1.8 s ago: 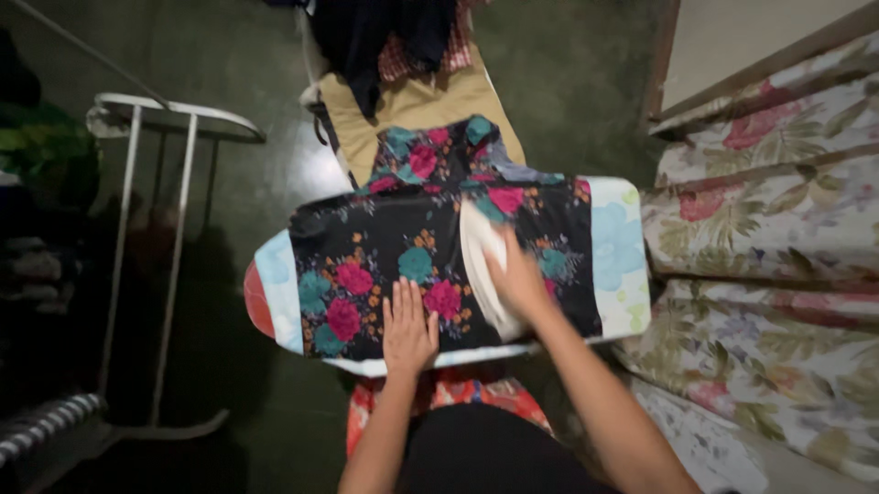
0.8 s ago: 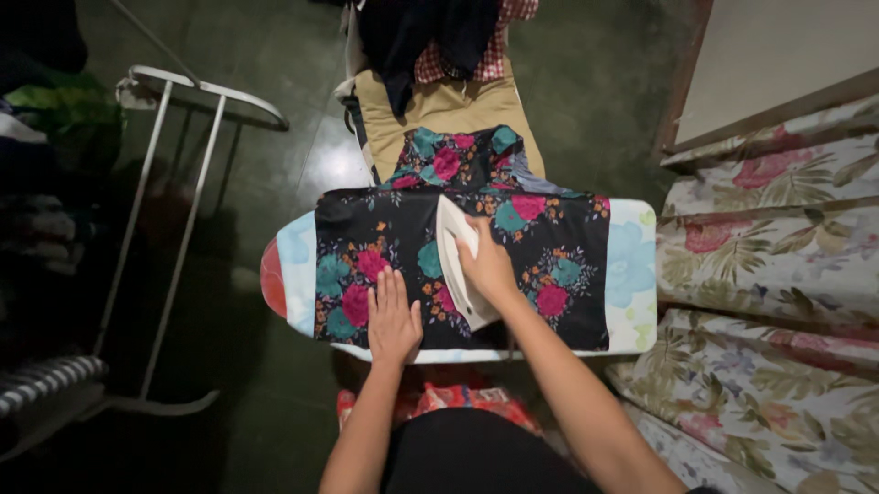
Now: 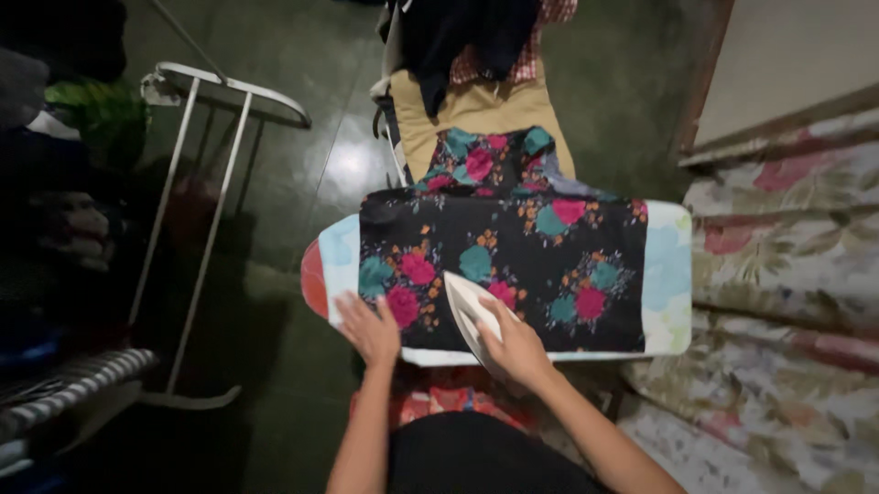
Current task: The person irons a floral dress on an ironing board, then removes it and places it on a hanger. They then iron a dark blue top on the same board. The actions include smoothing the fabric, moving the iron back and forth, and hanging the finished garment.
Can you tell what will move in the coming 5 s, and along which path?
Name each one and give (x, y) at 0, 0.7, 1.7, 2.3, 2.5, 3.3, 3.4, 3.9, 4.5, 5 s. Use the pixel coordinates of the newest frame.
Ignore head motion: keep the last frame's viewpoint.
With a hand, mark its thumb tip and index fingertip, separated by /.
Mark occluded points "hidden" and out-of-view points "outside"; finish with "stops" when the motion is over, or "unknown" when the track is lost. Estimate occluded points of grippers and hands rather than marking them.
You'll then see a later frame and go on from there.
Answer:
white clothes iron: (483, 324) (429, 325) (390, 299) (373, 316) (367, 285) (360, 327) (368, 335) (388, 328) (408, 328) (429, 330)
left hand: (381, 302)/(348, 295) (313, 302)/(300, 297) (318, 301)/(299, 297) (322, 303)/(301, 301) (321, 304)/(301, 301) (307, 302)/(306, 300) (309, 300)/(307, 301) (304, 299)/(299, 304) (346, 304)/(295, 314) (343, 306)/(292, 311)
right hand: (481, 322)/(486, 293) (428, 322)/(440, 292) (388, 288)/(400, 259) (369, 308)/(380, 282) (358, 260)/(372, 235) (356, 329)/(363, 299) (366, 337)/(373, 309) (384, 318)/(394, 293) (404, 316)/(415, 290) (428, 322)/(442, 297)

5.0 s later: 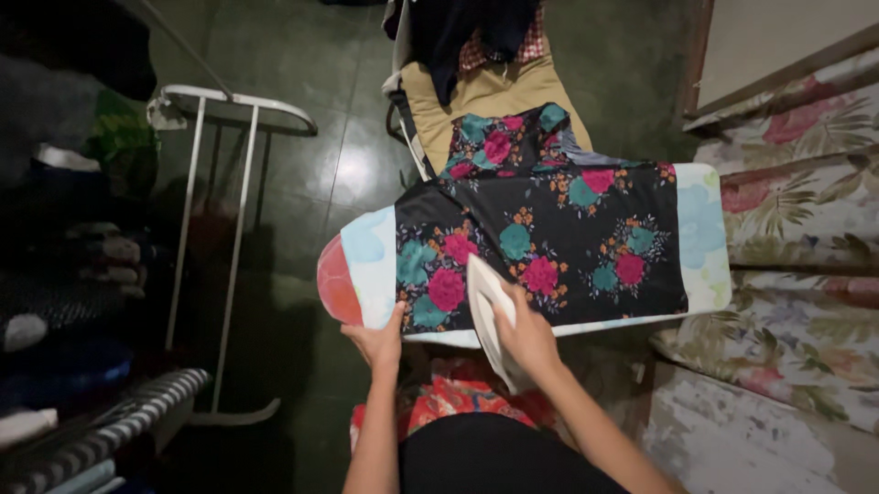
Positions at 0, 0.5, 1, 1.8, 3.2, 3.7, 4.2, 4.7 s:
white clothes iron: (497, 317) (507, 302) (523, 283) (567, 302) (605, 264) (623, 247) (639, 244) (672, 256)
left hand: (401, 305)/(350, 316) (397, 307)/(350, 318) (400, 308)/(350, 316) (399, 310)/(364, 308) (546, 270)/(541, 240) (547, 268)/(542, 238) (545, 269)/(540, 239) (613, 280)/(611, 249)
right hand: (495, 309)/(504, 282) (506, 289)/(517, 265) (520, 262)/(532, 238) (567, 288)/(576, 263) (606, 247)/(618, 225) (625, 232)/(640, 212) (644, 229)/(657, 210) (675, 238)/(691, 219)

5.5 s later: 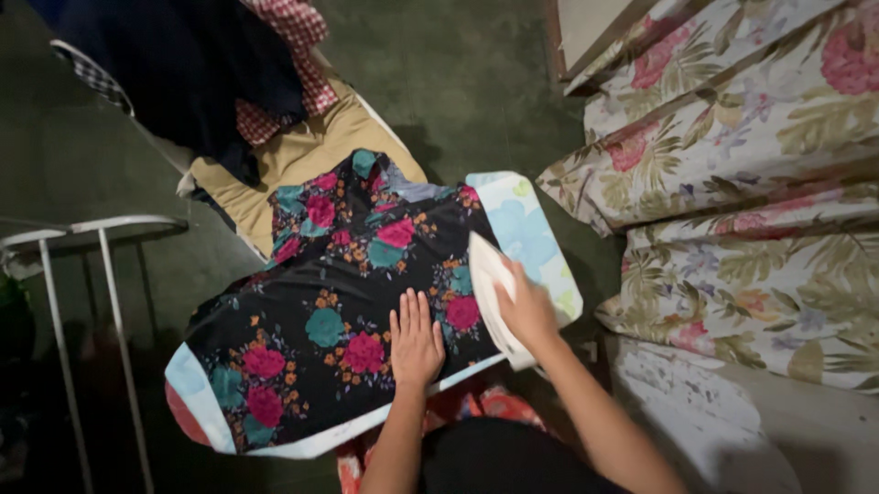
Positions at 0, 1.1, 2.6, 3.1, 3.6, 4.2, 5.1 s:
white clothes iron: (501, 299) (473, 291) (383, 395) (510, 357) (484, 314) (454, 320) (386, 319)
left hand: (436, 322)/(418, 292) (429, 330)/(409, 301) (293, 405)/(299, 385) (393, 362)/(365, 332) (394, 367)/(366, 336) (393, 361)/(368, 332) (336, 392)/(297, 375)
right hand: (497, 284)/(505, 259) (471, 286)/(466, 255) (356, 442)/(338, 420) (507, 349)/(517, 325) (475, 292)/(489, 269) (446, 304)/(453, 277) (373, 306)/(378, 279)

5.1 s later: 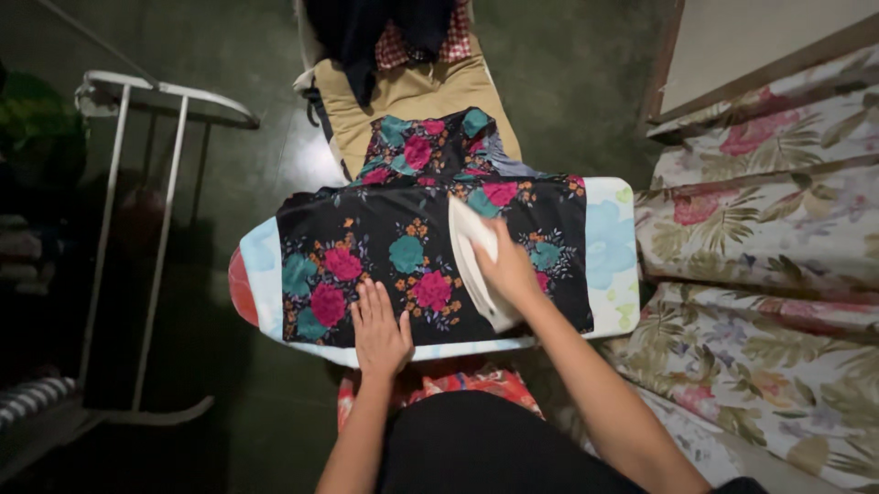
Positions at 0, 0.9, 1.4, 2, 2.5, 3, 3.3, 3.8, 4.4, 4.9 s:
white clothes iron: (482, 263) (443, 307) (437, 328) (369, 354) (338, 356) (313, 353) (269, 310) (285, 282) (273, 295) (246, 315)
left hand: (405, 312)/(376, 282) (402, 307)/(370, 284) (322, 319)/(291, 317) (226, 323)/(253, 310) (216, 318)/(230, 312) (220, 317)/(234, 312) stops
right hand: (477, 247)/(487, 225) (439, 298)/(443, 270) (429, 343)/(421, 316) (348, 365)/(349, 336) (314, 368)/(315, 341) (292, 358)/(296, 329) (254, 300)/(264, 272) (272, 261)/(283, 234) (259, 283)/(276, 257) (230, 312)/(240, 284)

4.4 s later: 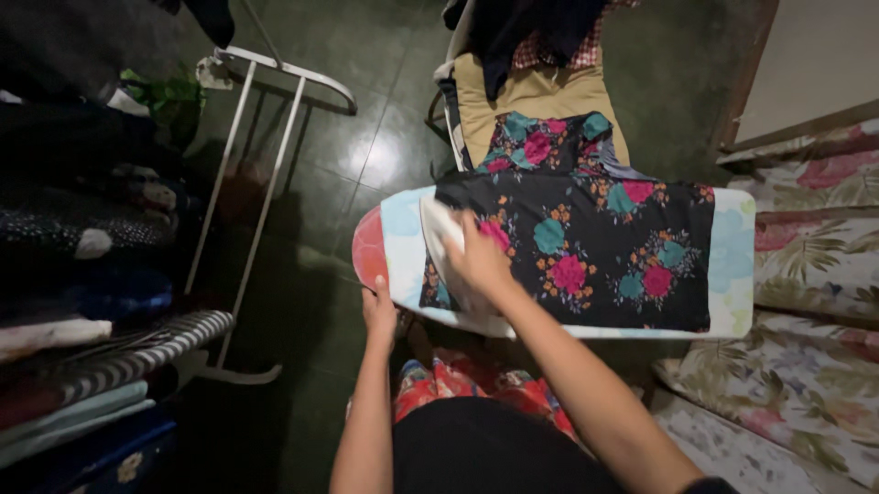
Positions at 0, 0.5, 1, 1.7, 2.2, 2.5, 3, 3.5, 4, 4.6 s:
white clothes iron: (456, 258) (443, 272) (453, 261) (494, 280) (515, 271) (522, 260) (538, 267) (522, 286) (501, 283) (482, 261)
left hand: (380, 278)/(377, 278) (379, 279)/(378, 277) (379, 279)/(380, 281) (423, 283)/(368, 290) (422, 285)/(368, 289) (419, 283)/(360, 290) (417, 285)/(369, 288) (417, 287)/(366, 291) (420, 286)/(369, 289) (421, 286)/(374, 286)
right hand: (448, 245)/(460, 223) (433, 266)/(437, 242) (442, 255)/(447, 232) (493, 269)/(499, 242) (513, 253)/(521, 225) (521, 239)/(531, 213) (540, 250)/(552, 227) (519, 271)/(527, 244) (497, 271)/(504, 240) (477, 243)/(484, 210)

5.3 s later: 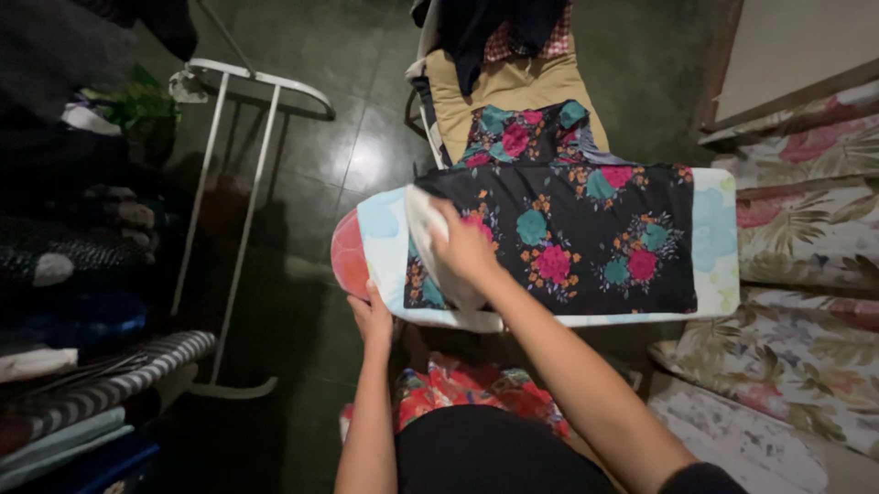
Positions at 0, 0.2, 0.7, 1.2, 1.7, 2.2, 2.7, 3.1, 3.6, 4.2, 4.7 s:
white clothes iron: (439, 248) (455, 302) (457, 304) (483, 308) (492, 296) (515, 271) (538, 269) (558, 244) (602, 243) (623, 243) (628, 238)
left hand: (373, 282)/(353, 293) (372, 285)/(358, 292) (359, 285)/(358, 286) (349, 293)/(360, 281) (410, 279)/(364, 293) (410, 280)/(364, 292) (401, 289)/(366, 291) (449, 265)/(424, 250) (551, 258)/(539, 232) stops
right hand: (434, 234)/(437, 205) (444, 300)/(440, 271) (440, 310)/(434, 282) (467, 313)/(458, 286) (492, 287)/(497, 260) (513, 256)/(519, 230) (535, 249)/(542, 221) (558, 226)/(562, 201) (602, 225)/(607, 200) (623, 229)/(631, 205) (629, 223)/(641, 199)

